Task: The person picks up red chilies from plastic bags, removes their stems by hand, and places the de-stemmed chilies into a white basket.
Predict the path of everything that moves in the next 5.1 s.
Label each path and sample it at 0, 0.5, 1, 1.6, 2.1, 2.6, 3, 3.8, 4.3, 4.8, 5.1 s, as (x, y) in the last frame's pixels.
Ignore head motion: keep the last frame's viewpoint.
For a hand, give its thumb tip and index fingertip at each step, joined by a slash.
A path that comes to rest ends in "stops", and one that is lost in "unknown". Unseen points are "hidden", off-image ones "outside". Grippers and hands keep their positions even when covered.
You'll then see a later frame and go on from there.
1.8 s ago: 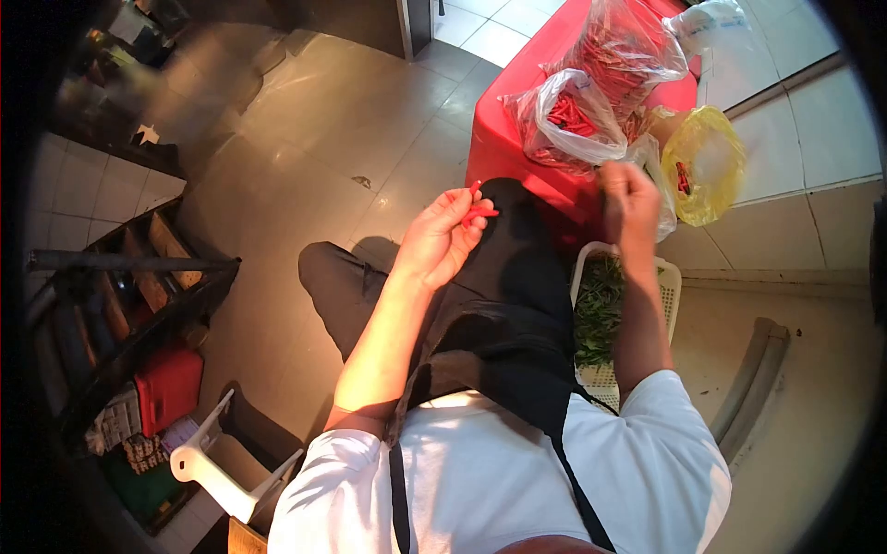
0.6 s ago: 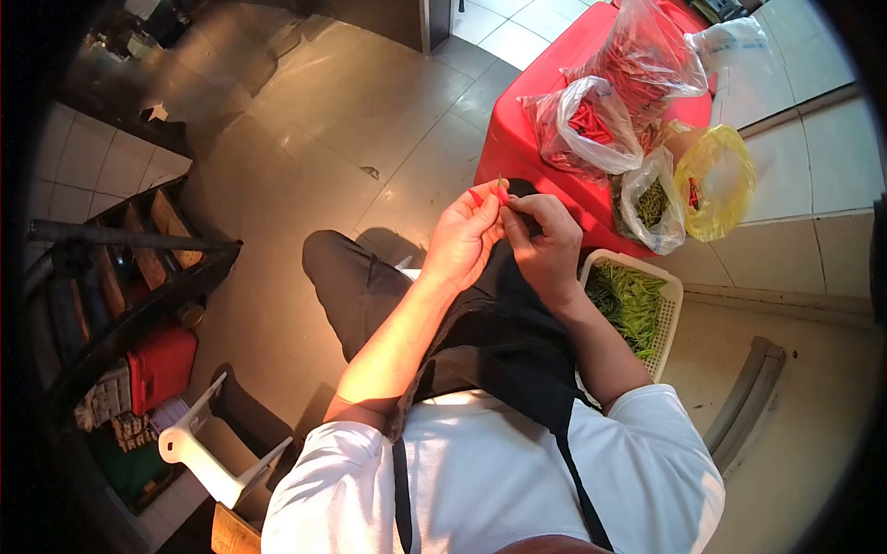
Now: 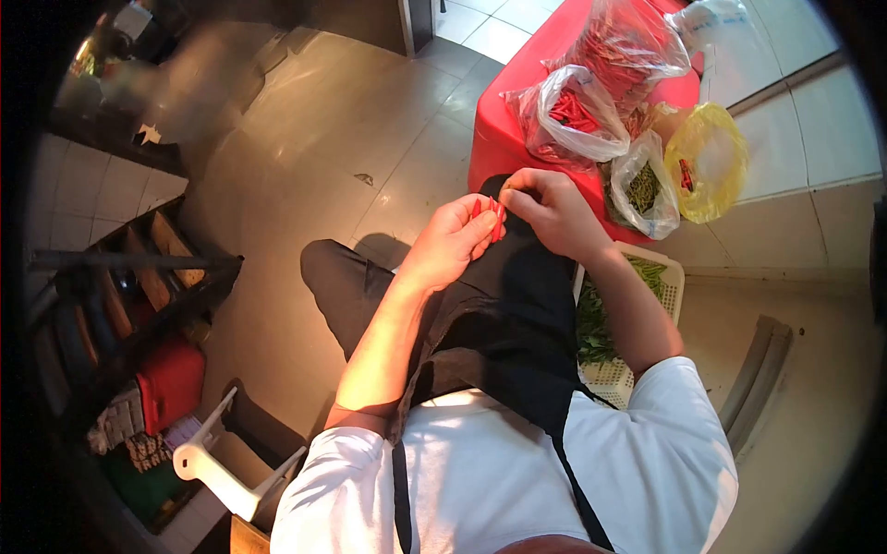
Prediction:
small bunch of red chilies: (496, 222) (500, 206) (576, 151) hidden hidden hidden hidden hidden hidden hidden hidden
left hand: (496, 210)/(500, 218) (490, 193)/(504, 192) (561, 126)/(582, 135) (582, 101)/(585, 97) (600, 159)/(619, 187) (606, 175)/(613, 199) (630, 179)/(633, 189) (584, 192)/(596, 201) (561, 205)/(576, 214) (555, 201)/(569, 209) (552, 201)/(567, 207)
right hand: (506, 194)/(505, 198) (648, 179)/(651, 172) (607, 155)/(592, 138) (631, 104)/(627, 96) (611, 217)/(617, 205) (676, 194)/(688, 184) (658, 167)/(657, 156) (661, 130)/(660, 123) (685, 142)/(689, 139) (670, 177)/(673, 133) (670, 169)/(670, 144)

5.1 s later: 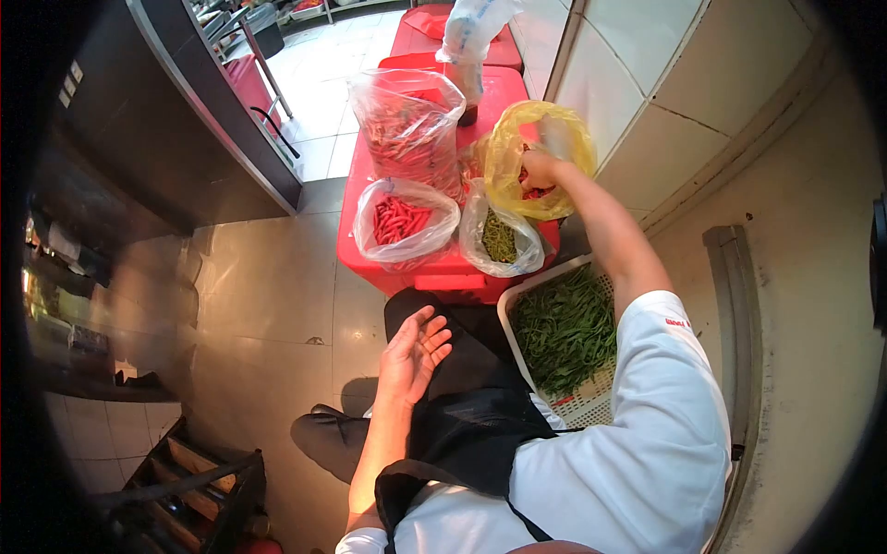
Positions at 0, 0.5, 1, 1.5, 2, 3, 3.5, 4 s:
yellow plastic bag: (541, 159) (541, 159) (541, 159) (541, 159) (541, 159) (524, 133) (525, 144) (520, 152)
left hand: (409, 319)/(430, 310) (401, 324)/(423, 314) (406, 323)/(428, 314) (405, 326)/(427, 317) (408, 324)/(429, 313) (471, 99)/(475, 97) (471, 149)/(434, 124) (414, 271)/(410, 248)
right hand: (523, 190)/(510, 166) (528, 159)/(523, 143) (522, 183)/(518, 169) (531, 142)/(523, 145) (514, 184)/(506, 160) (525, 125)/(515, 124) (522, 139)/(521, 121) (540, 128)/(532, 133)

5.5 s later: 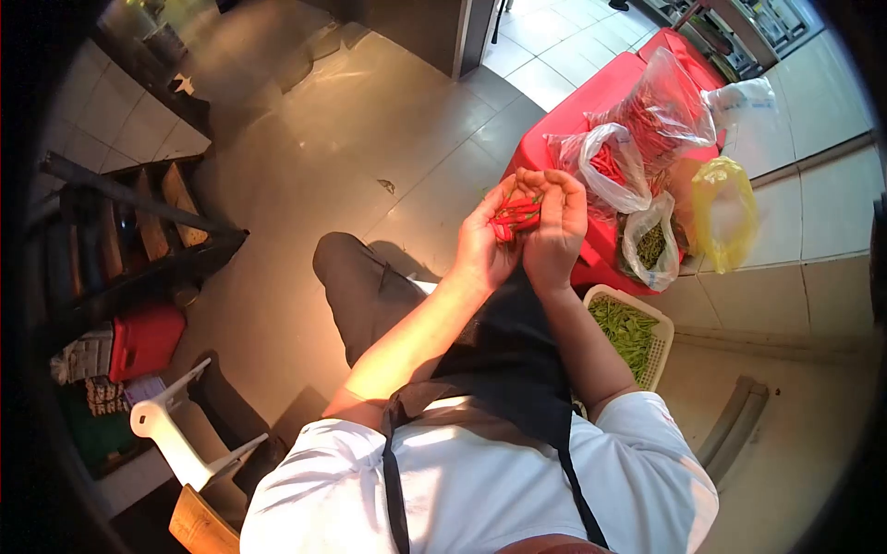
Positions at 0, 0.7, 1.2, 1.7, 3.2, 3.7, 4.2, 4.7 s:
handful of red chilies with green stems: (516, 216) (493, 220) (493, 222) (492, 224) (476, 201) (475, 212) (480, 228) (474, 232)
left hand: (493, 186)/(517, 176) (480, 207)/(491, 200) (484, 204)/(497, 194) (475, 200)/(492, 194) (461, 196)/(468, 176) (462, 201)/(471, 186) (468, 210)/(487, 210) (468, 211)/(479, 208)
right hand: (555, 186)/(545, 175) (511, 202)/(510, 188) (514, 210)/(517, 191) (510, 217)/(510, 205) (491, 206)/(497, 196) (489, 209)/(498, 191) (490, 215)/(488, 207) (491, 219)/(485, 210)

